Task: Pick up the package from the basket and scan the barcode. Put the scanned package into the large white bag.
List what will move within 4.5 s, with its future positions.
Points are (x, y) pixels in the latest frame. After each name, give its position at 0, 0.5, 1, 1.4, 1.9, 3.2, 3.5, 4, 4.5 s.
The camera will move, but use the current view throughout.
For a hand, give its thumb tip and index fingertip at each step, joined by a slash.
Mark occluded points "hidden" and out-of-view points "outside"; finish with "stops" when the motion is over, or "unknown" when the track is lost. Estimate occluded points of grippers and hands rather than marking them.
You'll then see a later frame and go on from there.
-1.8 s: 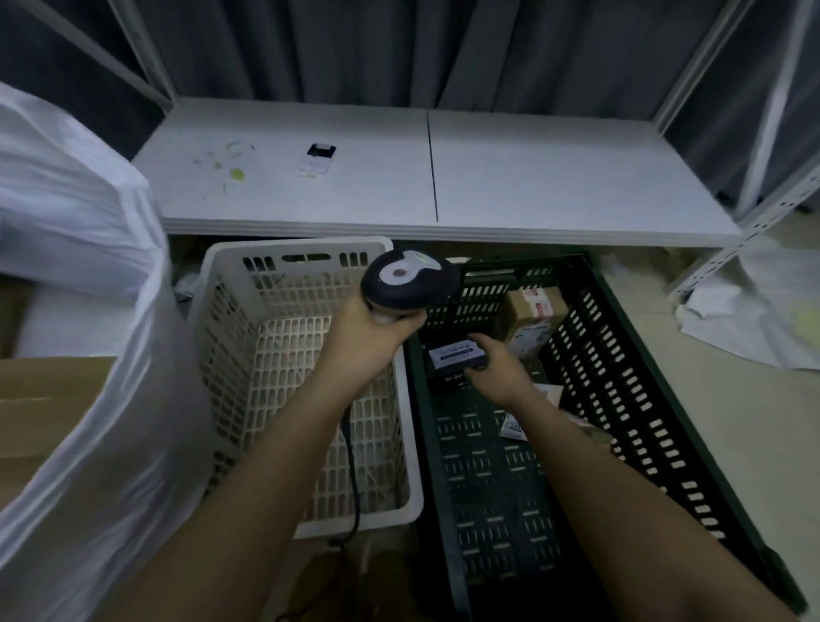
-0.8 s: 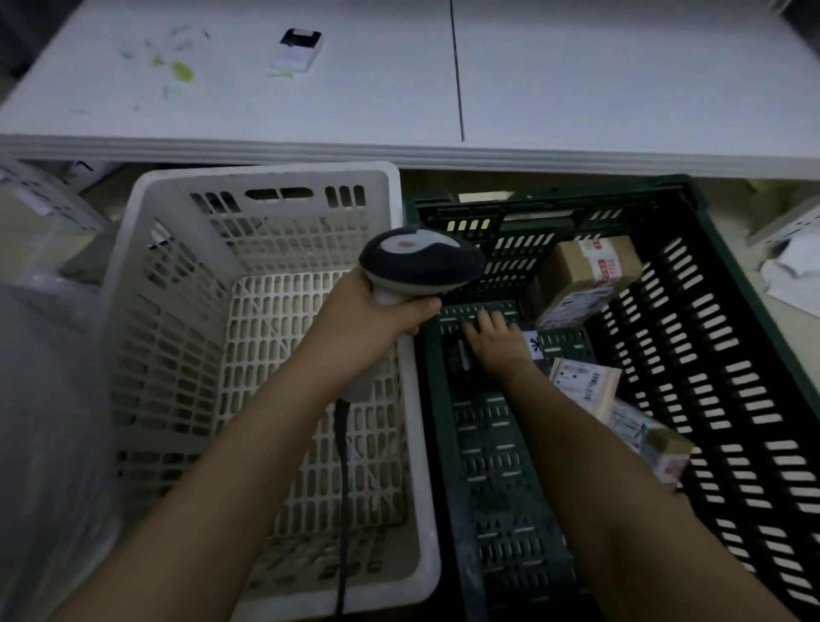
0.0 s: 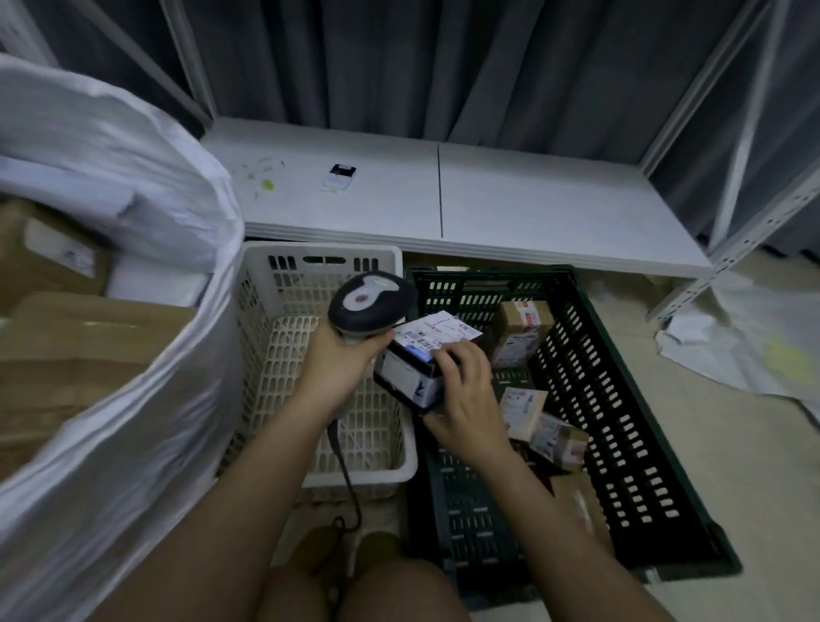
handheld barcode scanner: (370, 309) (364, 326) (362, 332) (382, 339) (300, 249) hidden hidden hidden hidden
black box with white label: (425, 360) (410, 368) (416, 378) (425, 412) (407, 318) outside outside outside outside
left hand: (393, 327)/(370, 297) (384, 350)/(366, 324) (380, 356)/(365, 333) (397, 366)/(388, 344) (332, 293)/(305, 247) unknown
right hand: (428, 407)/(433, 354) (422, 353)/(422, 348) (408, 358)/(433, 342) (424, 392)/(431, 404) (420, 320)/(436, 318) outside outside/(43, 152) outside outside

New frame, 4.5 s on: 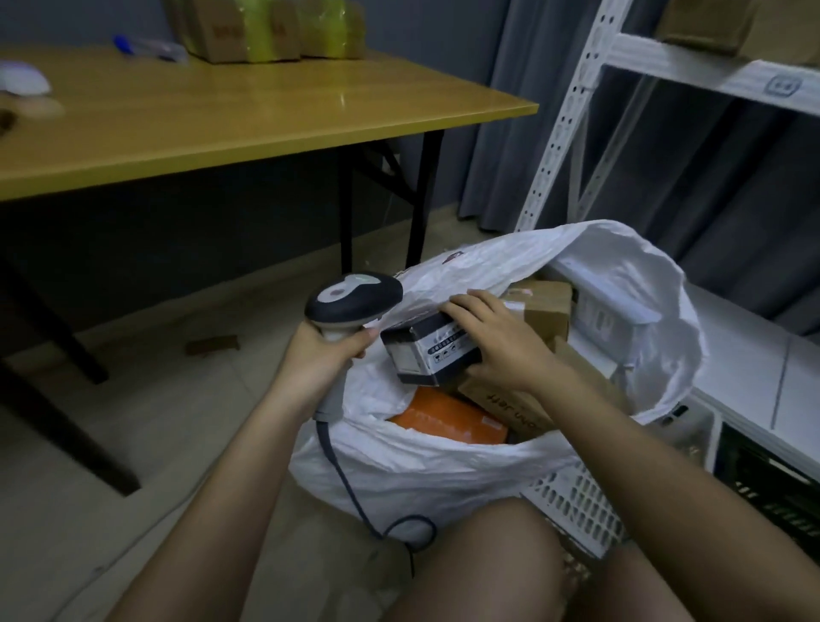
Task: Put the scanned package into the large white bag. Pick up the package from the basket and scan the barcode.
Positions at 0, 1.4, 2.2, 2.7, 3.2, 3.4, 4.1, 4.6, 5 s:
handheld barcode scanner: (351, 307) (321, 355) (244, 332) (290, 293) (270, 283) (241, 276) (243, 284) (243, 288) (274, 280)
black box with white label: (433, 348) (421, 346) (403, 333) (381, 301) (414, 290) (402, 333) (363, 334) (341, 378) (341, 378)
left hand: (377, 328)/(366, 310) (345, 392)/(327, 363) (286, 364)/(258, 335) (322, 324)/(294, 295) (293, 309)/(261, 292) (271, 296)/(235, 277) (265, 307)/(236, 278) (275, 303)/(239, 279) (301, 301)/(265, 265)
right hand: (465, 365)/(442, 301) (414, 348)/(437, 333) (392, 330)/(416, 329) (384, 307)/(406, 303) (421, 298)/(446, 284) (407, 357)/(425, 300) (371, 372)/(366, 304) (377, 358)/(375, 332) (388, 370)/(387, 344)

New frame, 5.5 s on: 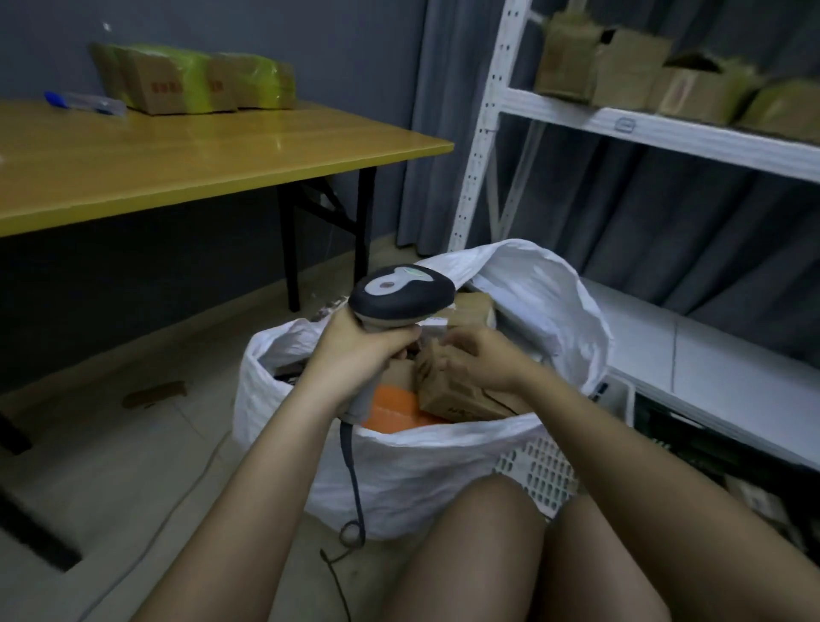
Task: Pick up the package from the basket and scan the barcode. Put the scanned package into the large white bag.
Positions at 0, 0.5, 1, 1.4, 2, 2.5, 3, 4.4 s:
handheld barcode scanner: (397, 301) (592, 332) (717, 385) (762, 434) (740, 457) (722, 468) (717, 470) (717, 433)
flat beige mailer with label: hidden (728, 594) (728, 594) (728, 594) (735, 584) (724, 600) (721, 600) (728, 490)
left hand: (415, 330)/(406, 317) (601, 364)/(597, 354) (731, 416)/(721, 388) (777, 463)/(761, 435) (751, 478)/(741, 459) (729, 485)/(729, 474) (725, 486)/(720, 477) (730, 458)/(721, 431)
right hand: (442, 360)/(434, 344) (611, 394)/(604, 381) (745, 474)/(740, 464) (781, 549)/(778, 545) (737, 593)/(736, 592) (713, 594)/(732, 588) (712, 599)/(727, 595) (761, 516)/(777, 511)

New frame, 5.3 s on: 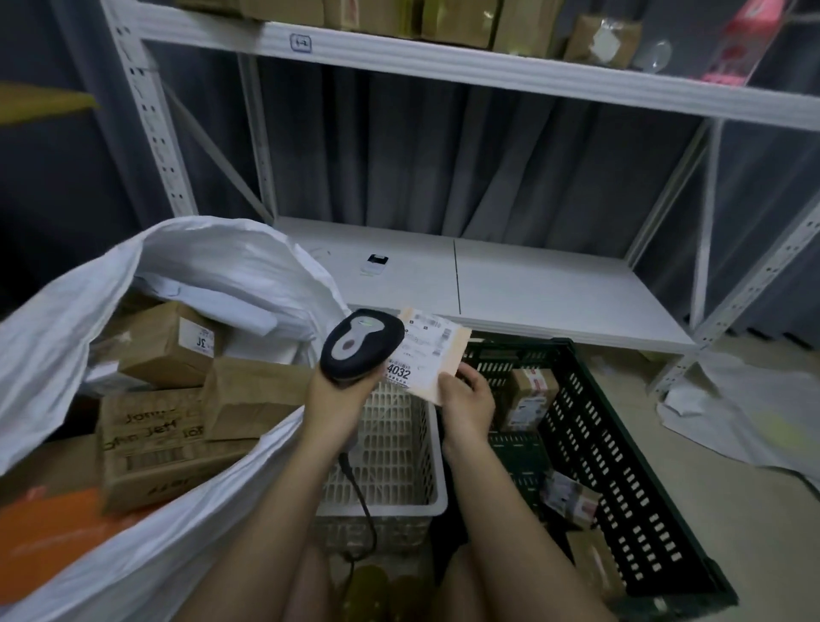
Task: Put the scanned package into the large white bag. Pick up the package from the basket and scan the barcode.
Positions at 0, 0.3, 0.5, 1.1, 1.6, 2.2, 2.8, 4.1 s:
handheld barcode scanner: (360, 346) (375, 355) (377, 359) (380, 362) (360, 340) outside outside (25, 414)
flat beige mailer with label: (427, 354) (428, 364) (424, 365) (426, 367) (432, 336) outside outside outside
left hand: (387, 368)/(362, 343) (397, 376)/(376, 356) (395, 379)/(375, 355) (397, 382)/(380, 353) (385, 365)/(358, 343) outside outside (79, 457)/(38, 395)
right hand: (440, 381)/(455, 367) (426, 398)/(429, 384) (426, 400)/(430, 385) (430, 400)/(431, 382) (441, 370)/(444, 355) (154, 395)/(136, 399) (57, 448)/(7, 440) (237, 418)/(230, 407)

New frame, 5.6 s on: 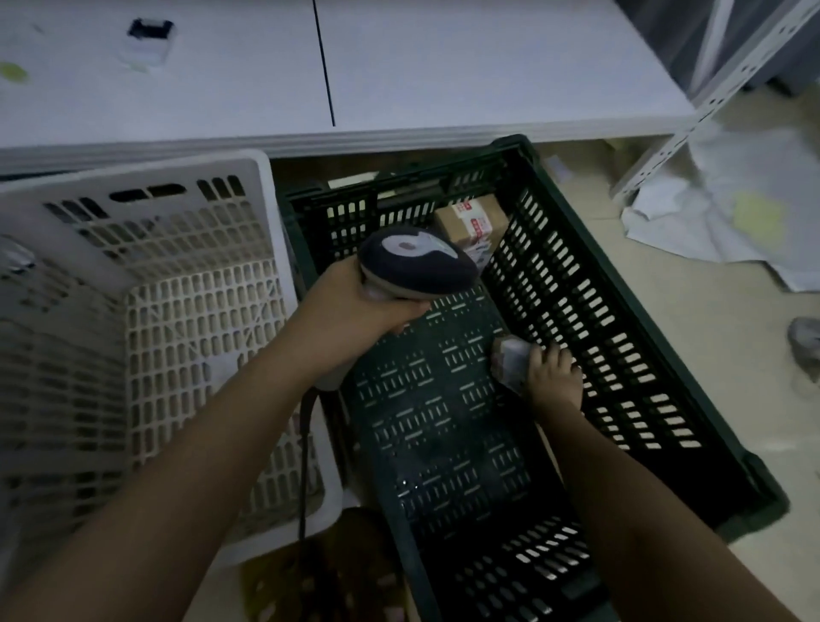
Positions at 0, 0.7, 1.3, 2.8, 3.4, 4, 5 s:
handheld barcode scanner: (413, 268) (123, 330) hidden outside (41, 441) outside hidden
small slim cardboard box: (516, 364) (413, 284) (180, 389) (268, 376) (304, 298) (259, 278) hidden
left hand: (427, 301)/(421, 292) (203, 393)/(152, 320) unknown
right hand: (533, 370)/(542, 343) (428, 346)/(468, 296) outside/(213, 471) (307, 421)/(311, 364) (331, 373)/(354, 311) (275, 399)/(317, 312) unknown

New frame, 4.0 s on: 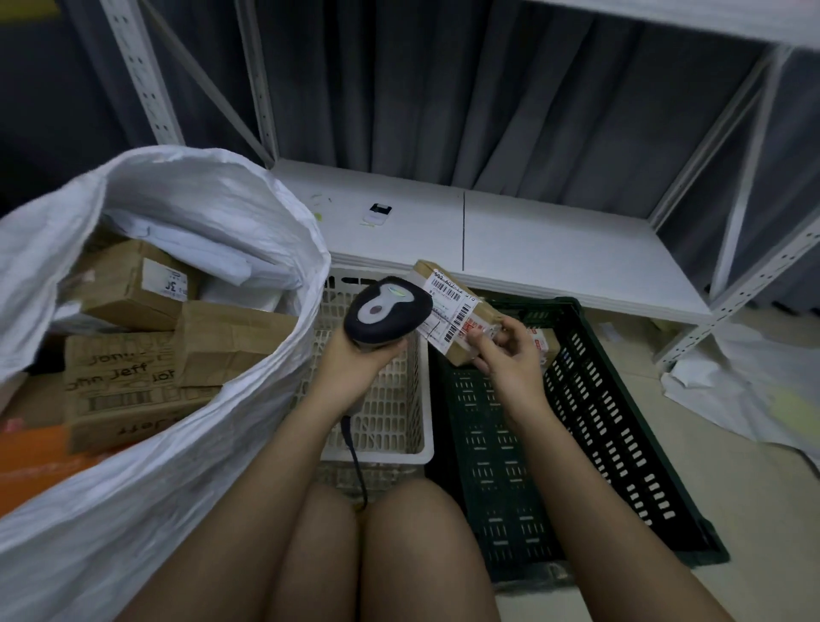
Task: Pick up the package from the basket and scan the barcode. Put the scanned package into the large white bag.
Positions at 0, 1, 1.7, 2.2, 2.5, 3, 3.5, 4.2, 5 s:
handheld barcode scanner: (386, 314) outside outside outside (373, 305) (482, 301) (470, 307) (424, 298) (379, 287)
small slim cardboard box: (454, 312) (14, 414) outside outside outside hidden hidden hidden hidden
cardboard box with red and white tape: (543, 346) (543, 346) (543, 346) (543, 346) (537, 347) (528, 348) (525, 359) (494, 339) (458, 340)
left hand: (405, 344)/(391, 310) outside outside outside (388, 361)/(385, 318) (489, 322)/(488, 307) (478, 321)/(479, 312) (443, 322)/(419, 292) (405, 311)/(373, 287)
right hand: (469, 333)/(482, 317) outside outside (173, 336)/(151, 312) (502, 370)/(497, 353) (526, 353)/(537, 339) (511, 354)/(550, 336) (549, 333)/(539, 337) (529, 324)/(537, 314)

